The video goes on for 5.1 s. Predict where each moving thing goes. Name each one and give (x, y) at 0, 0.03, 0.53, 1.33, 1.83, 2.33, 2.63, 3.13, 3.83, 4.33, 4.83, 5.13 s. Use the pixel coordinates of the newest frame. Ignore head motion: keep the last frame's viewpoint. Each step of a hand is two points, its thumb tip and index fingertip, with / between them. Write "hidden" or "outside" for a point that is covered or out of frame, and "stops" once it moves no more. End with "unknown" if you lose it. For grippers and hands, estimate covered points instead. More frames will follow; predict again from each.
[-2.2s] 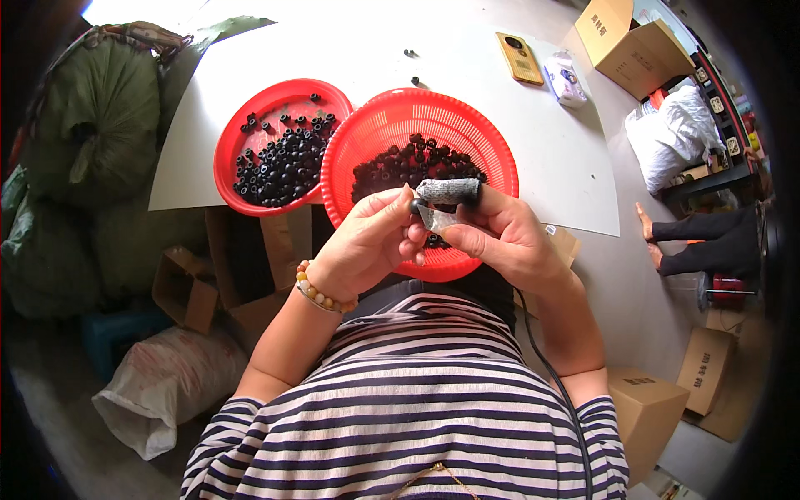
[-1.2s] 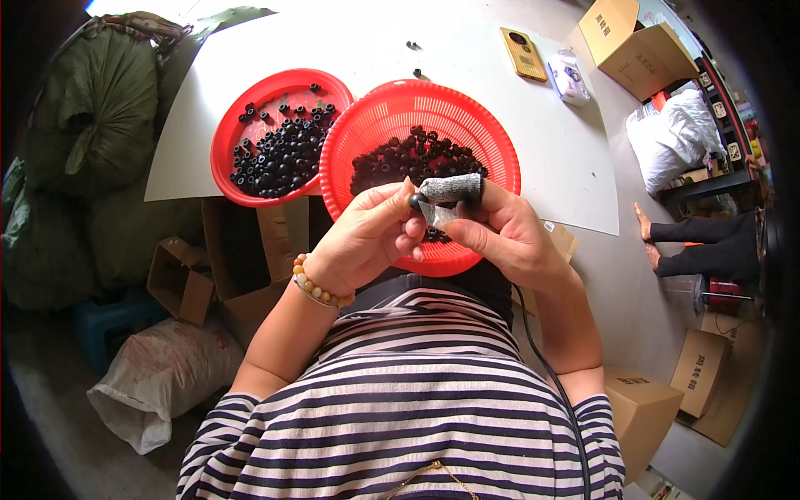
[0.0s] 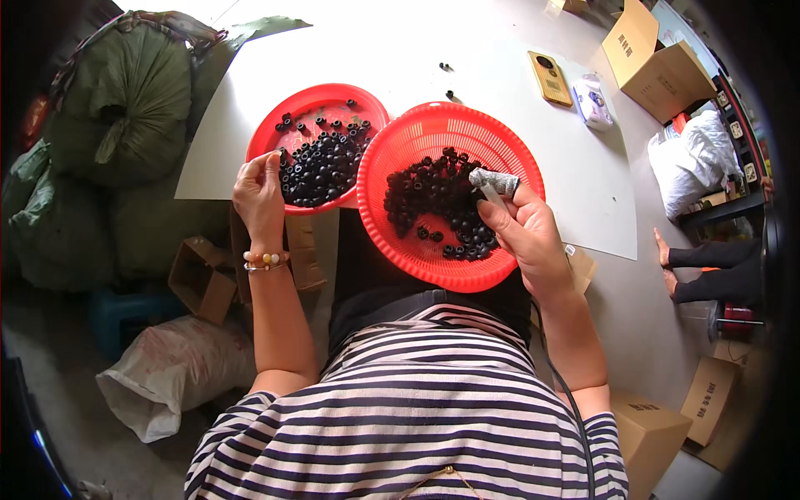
small metal blade: (491, 195) (492, 196) (500, 190) (512, 194) (519, 198) (528, 203) (531, 209) (471, 226) (462, 230) (460, 225) (461, 219) (455, 224)
left hand: (277, 153)/(278, 152) (277, 154)/(277, 153) (435, 209)/(434, 200) (441, 235)/(436, 230) (481, 225)/(476, 209) (498, 222)/(502, 218) (490, 226)/(495, 224) (434, 198)/(445, 189) (432, 204)/(445, 196) (432, 198)/(442, 195) (427, 189)/(446, 191) (423, 190)/(442, 191)
right hand: (486, 203)/(479, 180) (486, 204)/(481, 183) (492, 203)/(490, 180) (500, 200)/(500, 175) (516, 198)/(508, 178) (514, 208)/(512, 170) (512, 210)/(510, 181) (486, 243)/(471, 198) (474, 250)/(465, 206) (469, 245)/(464, 203) (471, 236)/(460, 202) (463, 242)/(456, 202)

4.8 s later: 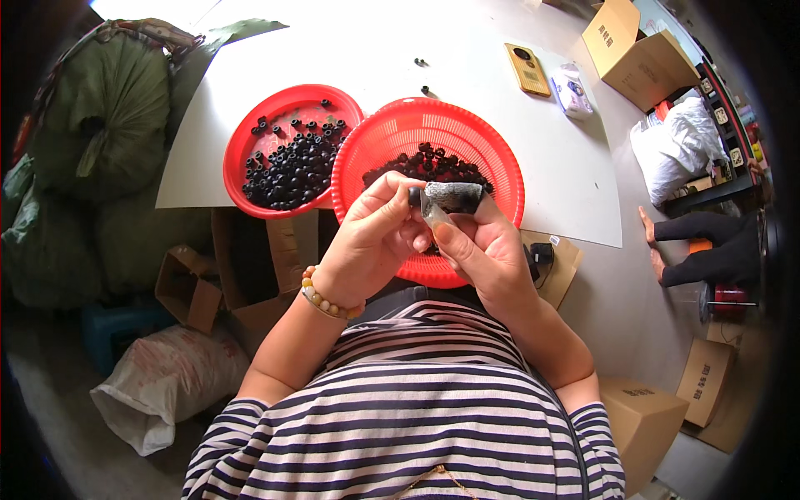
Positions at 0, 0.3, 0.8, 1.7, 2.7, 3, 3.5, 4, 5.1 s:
small metal blade: (435, 216) (428, 222) (429, 221) (426, 222) (445, 188) (439, 199) (432, 221) (455, 195) (461, 197)
black plastic cap nut: (415, 196) (413, 197) (416, 202) (413, 201) (419, 215) (416, 204) (416, 209) (420, 208) hidden
left hand: (399, 188)/(419, 189) (395, 189)/(415, 189) (399, 194)/(414, 193) (397, 192)/(413, 189) (412, 197)/(424, 212) (400, 192)/(417, 206) (402, 193)/(414, 208) (401, 194)/(416, 210) (410, 233)/(415, 231)
right hand: (445, 234)/(434, 200) (437, 240)/(429, 199) (439, 239)/(429, 203) (430, 236)/(424, 209) (439, 194)/(438, 172) (457, 207)/(438, 184) (451, 231)/(433, 196) (467, 198)/(447, 189) (465, 201)/(454, 189)

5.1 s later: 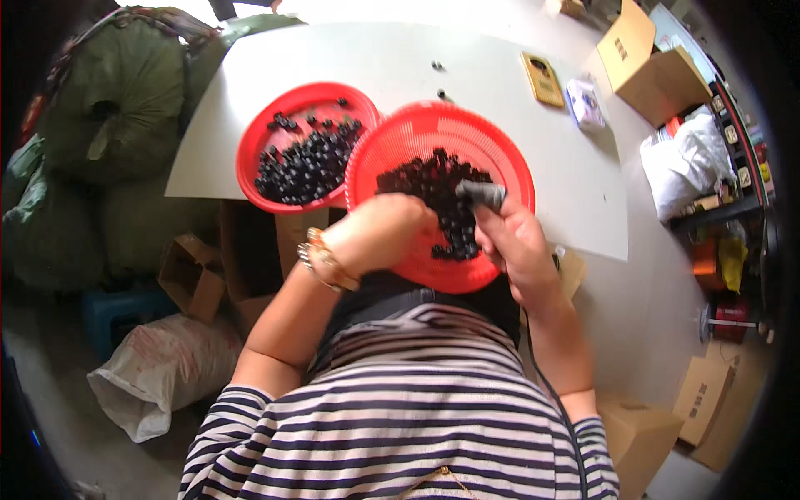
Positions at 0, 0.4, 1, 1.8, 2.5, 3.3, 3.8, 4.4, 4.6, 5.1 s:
small metal blade: (475, 205) (478, 206) (481, 211) (442, 228) (440, 230) (459, 206) (452, 193) (464, 197) (469, 191) (482, 212)
left hand: (422, 237)/(427, 236) (414, 232)/(413, 229) (446, 214)/(456, 208) (411, 204)/(425, 194) (417, 212)/(424, 203) (412, 196)/(429, 214) (417, 194)/(436, 211) (286, 158)/(285, 162) (322, 150)/(318, 147) (417, 238)/(416, 241)
right hand: (479, 209)/(469, 197) (485, 210)/(471, 197) (487, 212)/(472, 200) (455, 247)/(444, 204) (448, 245)/(442, 208) (475, 209)/(455, 198) (453, 200)/(444, 191) (466, 207)/(463, 198) (471, 202)/(465, 193) (474, 218)/(473, 198)

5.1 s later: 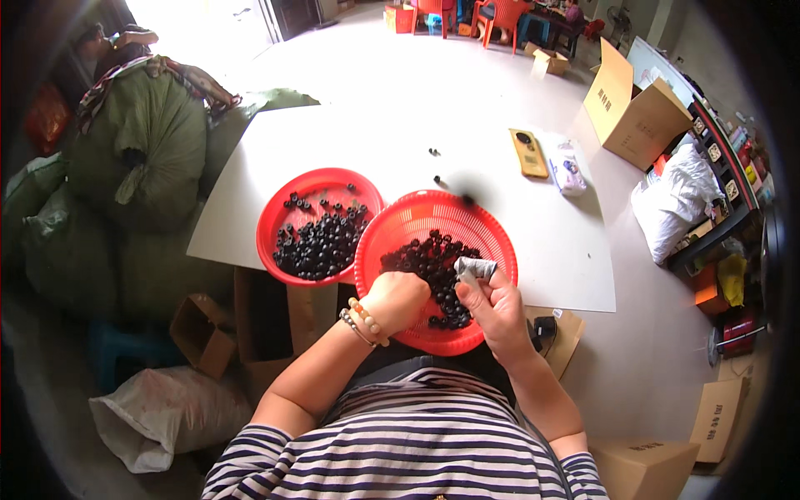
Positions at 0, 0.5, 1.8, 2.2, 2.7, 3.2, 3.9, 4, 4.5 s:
small metal blade: (469, 280) (468, 272) (475, 262) (463, 265) (461, 267) (473, 273) (474, 281) (469, 269) (440, 295)
black plastic cap nut: hidden hidden hidden hidden hidden hidden hidden (449, 289) (421, 275)
left hand: (416, 307)/(415, 310) (404, 296)/(402, 296) (409, 330)/(417, 319) (442, 295)/(444, 281) (443, 296)/(448, 288) (453, 294)/(456, 290) (449, 295)/(453, 292) (442, 286)/(445, 284) (411, 275)/(415, 269)
right hand: (462, 286)/(461, 269) (462, 279)/(461, 263) (472, 269)/(472, 258) (473, 269)/(461, 255) (460, 283)/(454, 254) (472, 288)/(468, 248) (472, 283)/(460, 285) (482, 275)/(461, 286) (451, 308)/(446, 271)

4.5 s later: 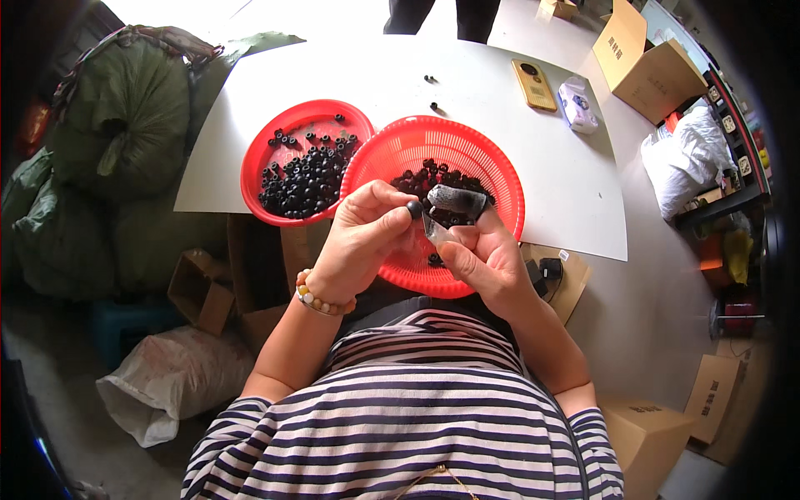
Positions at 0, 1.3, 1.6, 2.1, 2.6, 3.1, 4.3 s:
small metal blade: (436, 232) (430, 242) (426, 241) (421, 242) (429, 234) (434, 205) (467, 206)
left hand: (402, 209)/(407, 203) (400, 218)/(407, 214) (401, 221)/(407, 214) (397, 222)/(401, 214) (395, 217)/(402, 212) (409, 220)/(415, 217) (309, 176)/(306, 169)
right hand: (449, 248)/(442, 204) (440, 257)/(427, 216) (437, 257)/(426, 218) (436, 256)/(422, 220) (445, 242)/(426, 218) (438, 212)/(425, 197) (458, 218)/(460, 196)

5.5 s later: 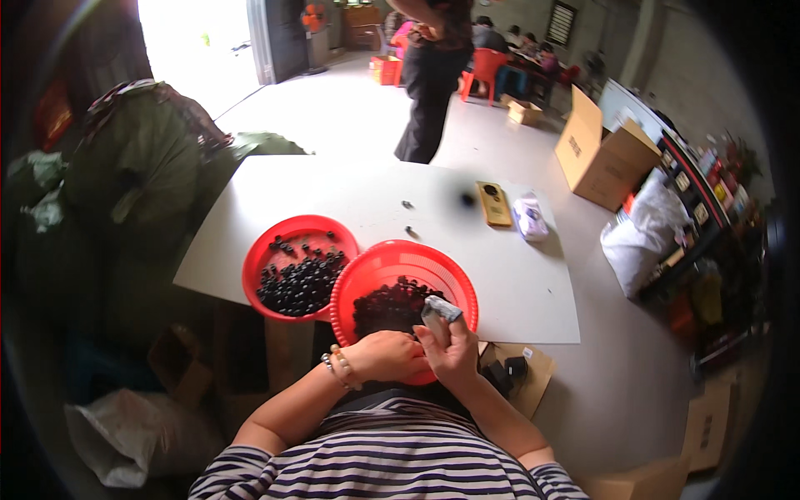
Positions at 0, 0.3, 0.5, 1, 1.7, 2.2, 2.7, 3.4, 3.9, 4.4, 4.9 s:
small metal blade: (438, 327) (434, 327) (433, 328) (432, 327) (425, 320) (432, 319) (432, 320) (432, 315) (413, 321) (398, 325) (397, 328)
left hand: (428, 366)/(415, 363) (421, 364)/(411, 357) (412, 367)/(407, 358) (392, 375)/(397, 361) (409, 345)/(405, 334) (407, 344)/(410, 333) (406, 334)/(410, 331) (407, 332)/(409, 332) (373, 304)/(380, 302) (376, 309)/(382, 304) (378, 312)/(385, 307)
right hand: (422, 328)/(435, 308) (420, 328)/(430, 312) (421, 329)/(429, 310) (419, 327)/(427, 309) (414, 329)/(412, 301) (416, 330)/(416, 312) (416, 330)/(416, 312) (420, 323)/(419, 315) (423, 326)/(414, 311) (404, 340)/(400, 313) (402, 341)/(398, 314)

